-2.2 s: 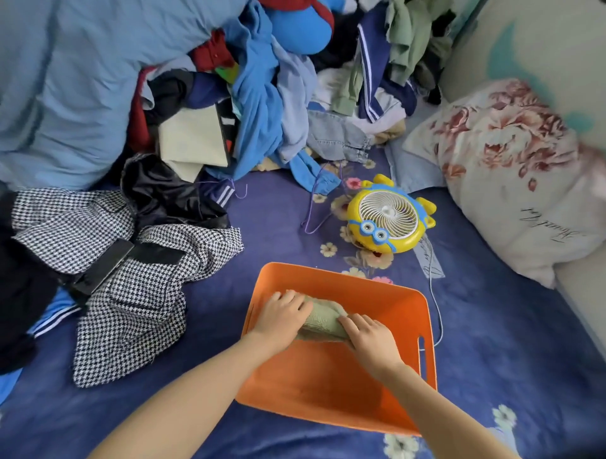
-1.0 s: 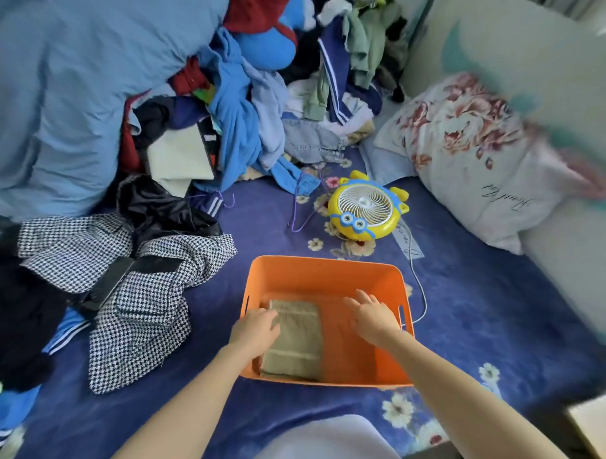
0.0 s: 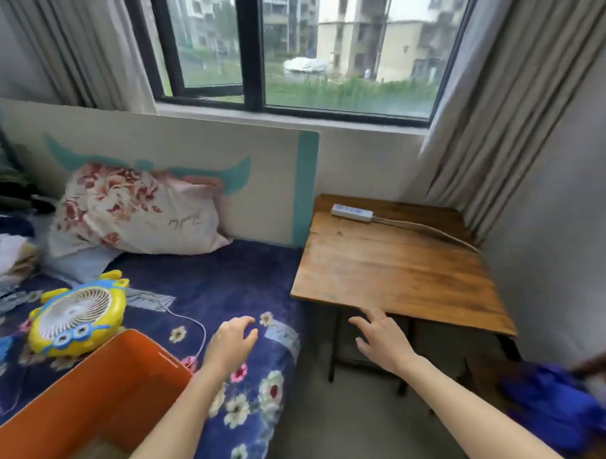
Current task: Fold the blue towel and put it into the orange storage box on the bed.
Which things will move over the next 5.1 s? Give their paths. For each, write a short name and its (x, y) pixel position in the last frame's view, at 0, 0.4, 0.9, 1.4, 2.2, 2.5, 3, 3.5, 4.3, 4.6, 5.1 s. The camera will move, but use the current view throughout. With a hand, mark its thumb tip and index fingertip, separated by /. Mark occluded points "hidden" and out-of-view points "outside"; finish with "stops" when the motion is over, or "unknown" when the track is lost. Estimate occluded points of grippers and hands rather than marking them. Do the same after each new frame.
blue towel: (542, 402) (542, 402) (542, 402) (542, 402) (542, 402) (542, 402) (561, 429) outside outside outside outside
left hand: (252, 328)/(251, 318) (418, 345)/(413, 335) (502, 346)/(501, 349) (564, 366)/(565, 371) (563, 389)/(556, 386) (549, 388)/(535, 374) (543, 427)/(527, 394) (532, 416)/(528, 415) outside outside outside
right hand: (359, 340)/(350, 319) (532, 396)/(522, 373) outside outside outside (594, 422)/(587, 403) (561, 404)/(546, 371) outside/(602, 458) outside outside outside

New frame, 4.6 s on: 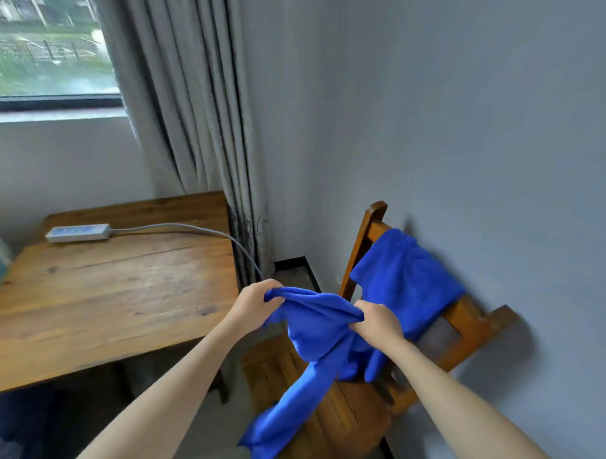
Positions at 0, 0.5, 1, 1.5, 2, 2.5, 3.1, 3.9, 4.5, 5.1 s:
blue towel: (314, 348) (305, 275) (281, 276) (257, 258) (268, 229) (334, 362) (335, 445) (309, 432) (295, 405) (302, 398)
left hand: (279, 296)/(286, 292) (258, 175)/(267, 173) (216, 210)/(223, 198) (181, 185)/(185, 185) (180, 160)/(188, 166) (207, 396)/(226, 397) outside outside (222, 385)/(226, 383) (239, 348)/(240, 349)
right hand: (353, 316)/(363, 321) (346, 245)/(355, 244) (375, 197)/(369, 193) (350, 154)/(350, 152) (375, 133)/(379, 127) (409, 285)/(412, 289) (432, 435)/(429, 434) (379, 443)/(382, 445) (350, 363)/(347, 363) (337, 334)/(337, 337)

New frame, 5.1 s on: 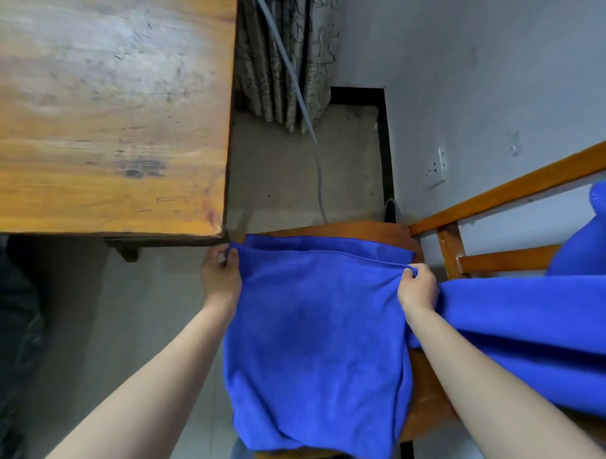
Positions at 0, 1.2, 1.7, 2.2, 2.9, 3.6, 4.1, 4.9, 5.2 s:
blue towel: (320, 341) (324, 325) (320, 334) (268, 301) (216, 338) (285, 302) (320, 353) (314, 339) (311, 330)
left hand: (230, 246)/(233, 244) (257, 240)/(262, 237) (235, 262)/(233, 259) (122, 302)/(99, 322) outside (125, 392)/(104, 389) (241, 454)/(236, 458) (214, 384)/(209, 382) (212, 341)/(207, 337)
right hand: (415, 269)/(410, 268) (403, 257)/(406, 229) (409, 253)/(404, 245) (425, 195)/(415, 190) outside/(570, 137) (497, 280)/(487, 249) (440, 403)/(417, 376) (422, 325)/(412, 329) (410, 290)/(406, 291)

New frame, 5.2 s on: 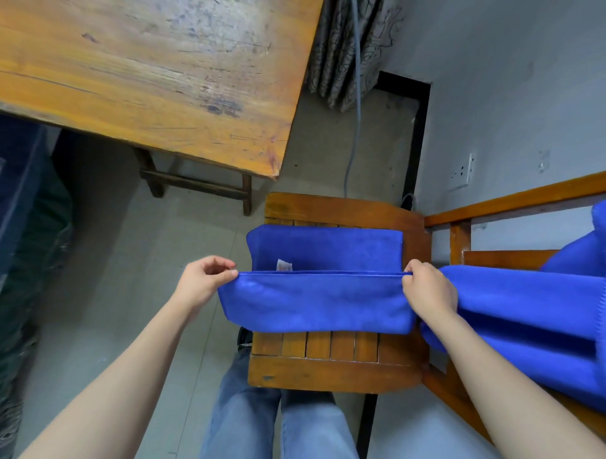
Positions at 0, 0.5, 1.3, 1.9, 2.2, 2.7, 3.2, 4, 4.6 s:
blue towel: (322, 284) (322, 272) (322, 269) (351, 264) (348, 269) (316, 266) (314, 268) (313, 268) (324, 273)
left hand: (237, 273)/(234, 268) (242, 232)/(242, 228) (285, 318)/(272, 289) (303, 336)/(302, 300) (290, 295)/(282, 268) (268, 277)/(275, 274) (265, 281)/(262, 272) (282, 328)/(295, 287) (276, 323)/(293, 298)
right hand: (415, 270)/(411, 271) (407, 235)/(404, 236) (375, 278)/(393, 254) (424, 267)/(436, 264) (405, 275)/(414, 260) (311, 276)/(326, 245) (330, 275)/(333, 257) (346, 337)/(330, 295) (352, 305)/(337, 296)

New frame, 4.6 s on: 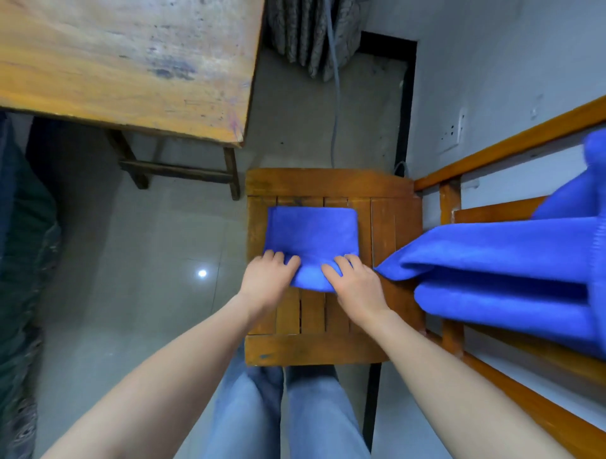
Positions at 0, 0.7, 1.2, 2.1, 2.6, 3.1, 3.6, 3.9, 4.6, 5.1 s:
left hand: (267, 302)/(282, 275) (277, 85)/outside unknown

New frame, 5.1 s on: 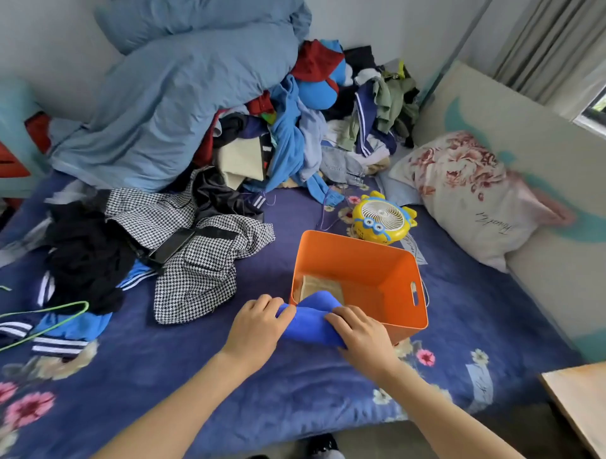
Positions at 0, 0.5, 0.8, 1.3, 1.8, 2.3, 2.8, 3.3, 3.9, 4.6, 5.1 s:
blue towel: (311, 320) (358, 273) (357, 272) (326, 285) (326, 291) (326, 291) (326, 291) (326, 291) hidden hidden hidden
left hand: (259, 344)/(285, 310) (312, 289)/(332, 274) (327, 282)/(336, 267) (308, 307)/(310, 303) (315, 306)/(311, 309) (322, 215)/(322, 205) (321, 155)/(319, 139) (458, 238)/(453, 224) outside outside unknown
right hand: (341, 347)/(327, 318) (377, 302)/(370, 274) (370, 307)/(365, 278) (337, 321)/(329, 304) (337, 317)/(332, 310) (366, 230)/(358, 212) (387, 166)/(387, 139) (511, 319)/(529, 294) outside unknown

